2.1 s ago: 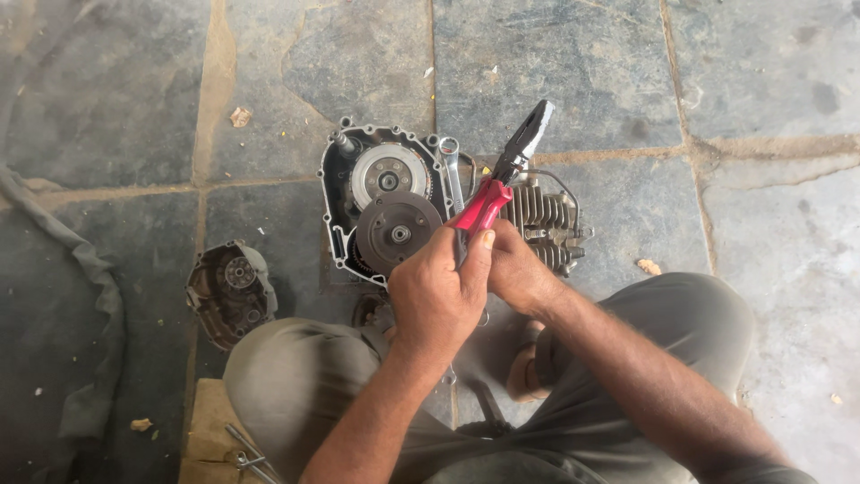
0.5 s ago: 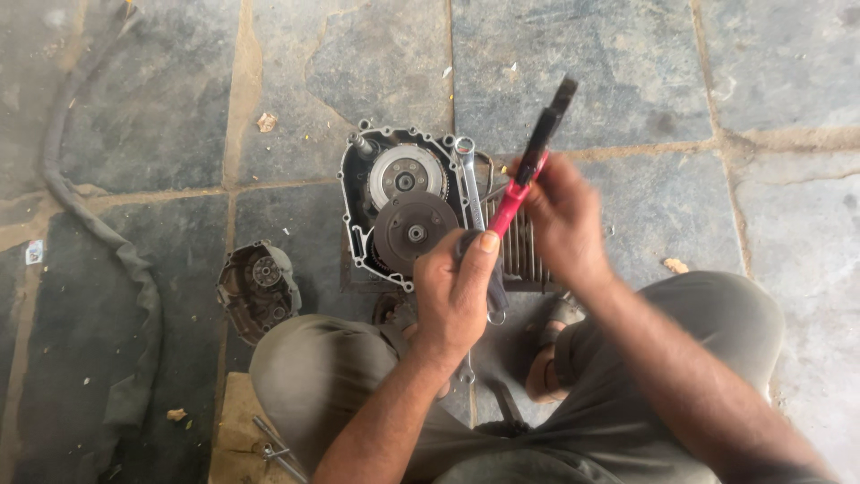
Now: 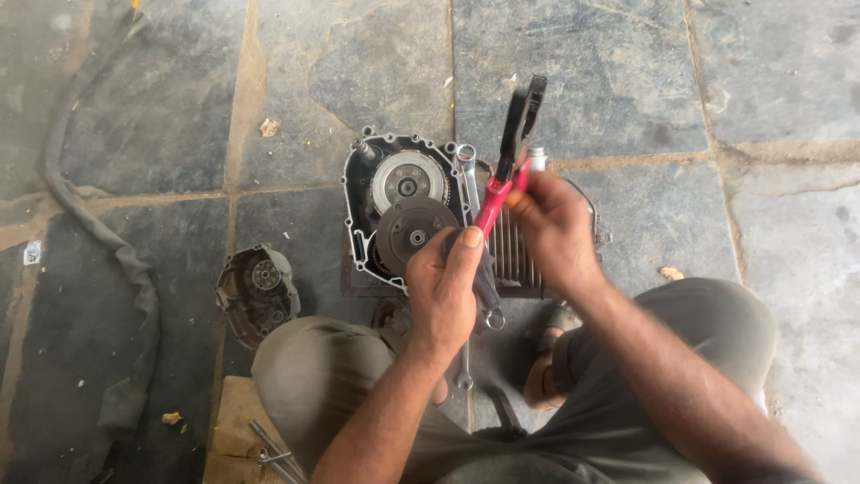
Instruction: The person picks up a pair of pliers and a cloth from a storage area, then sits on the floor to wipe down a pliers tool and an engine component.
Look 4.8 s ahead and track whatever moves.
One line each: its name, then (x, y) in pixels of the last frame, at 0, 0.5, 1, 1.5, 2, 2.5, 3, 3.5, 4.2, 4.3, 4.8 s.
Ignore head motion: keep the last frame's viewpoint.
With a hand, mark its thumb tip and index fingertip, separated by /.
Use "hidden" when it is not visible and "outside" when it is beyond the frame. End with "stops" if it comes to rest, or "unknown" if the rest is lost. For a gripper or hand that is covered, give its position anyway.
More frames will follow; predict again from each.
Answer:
left hand: (471, 235)/(481, 264) (471, 231)/(484, 256) (468, 224)/(481, 253) (469, 228)/(479, 262) (468, 229)/(481, 256) (460, 221)/(468, 258) (470, 230)/(476, 268) (469, 226)/(483, 253) (468, 218)/(483, 251) (467, 221)/(476, 260) (466, 227)/(479, 264)
right hand: (498, 210)/(495, 200) (486, 227)/(480, 209) (494, 210)/(498, 187) (499, 199)/(496, 185) (516, 193)/(514, 178) (508, 203)/(510, 188) (508, 214)/(509, 193) (505, 208)/(510, 185) (501, 221)/(500, 191) (514, 208)/(515, 196) (513, 211)/(511, 197)

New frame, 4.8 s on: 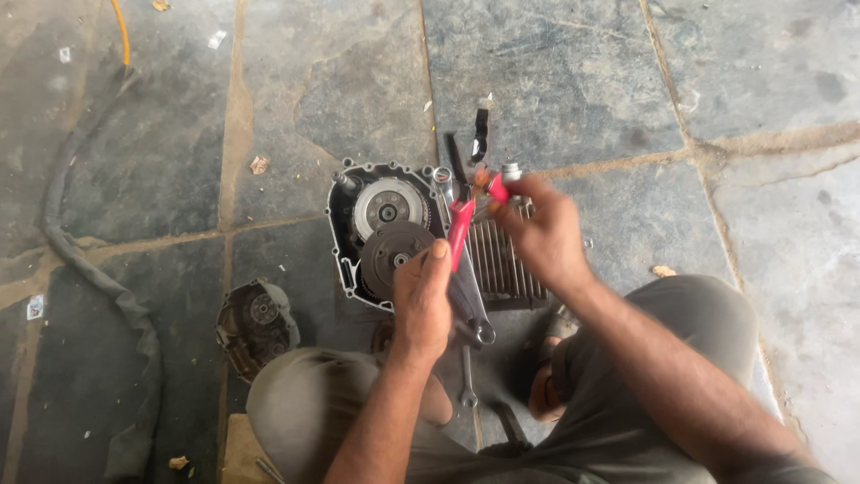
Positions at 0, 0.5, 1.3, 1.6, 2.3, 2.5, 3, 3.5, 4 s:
right hand: (486, 227)/(484, 215) (482, 215)/(482, 204) (482, 209)/(478, 199) (478, 211)/(479, 207) (493, 207)/(492, 188) (489, 214)/(494, 200) (491, 233)/(488, 215) (488, 220)/(488, 213) (489, 221)/(492, 210)

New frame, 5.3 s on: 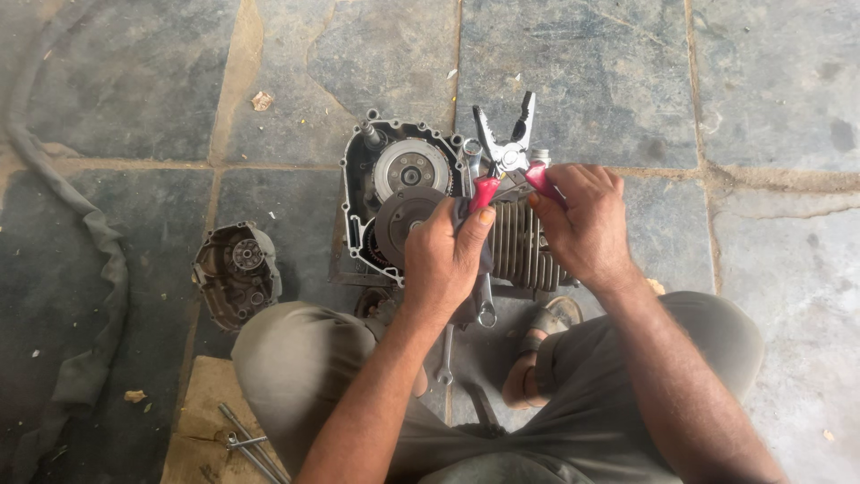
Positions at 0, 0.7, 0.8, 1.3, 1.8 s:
left hand: (489, 211)/(481, 223) (478, 212)/(484, 225) stops
right hand: (532, 195)/(543, 183) (508, 218)/(519, 204) (531, 188)/(540, 170) (508, 223)/(525, 190) (514, 198)/(528, 180)

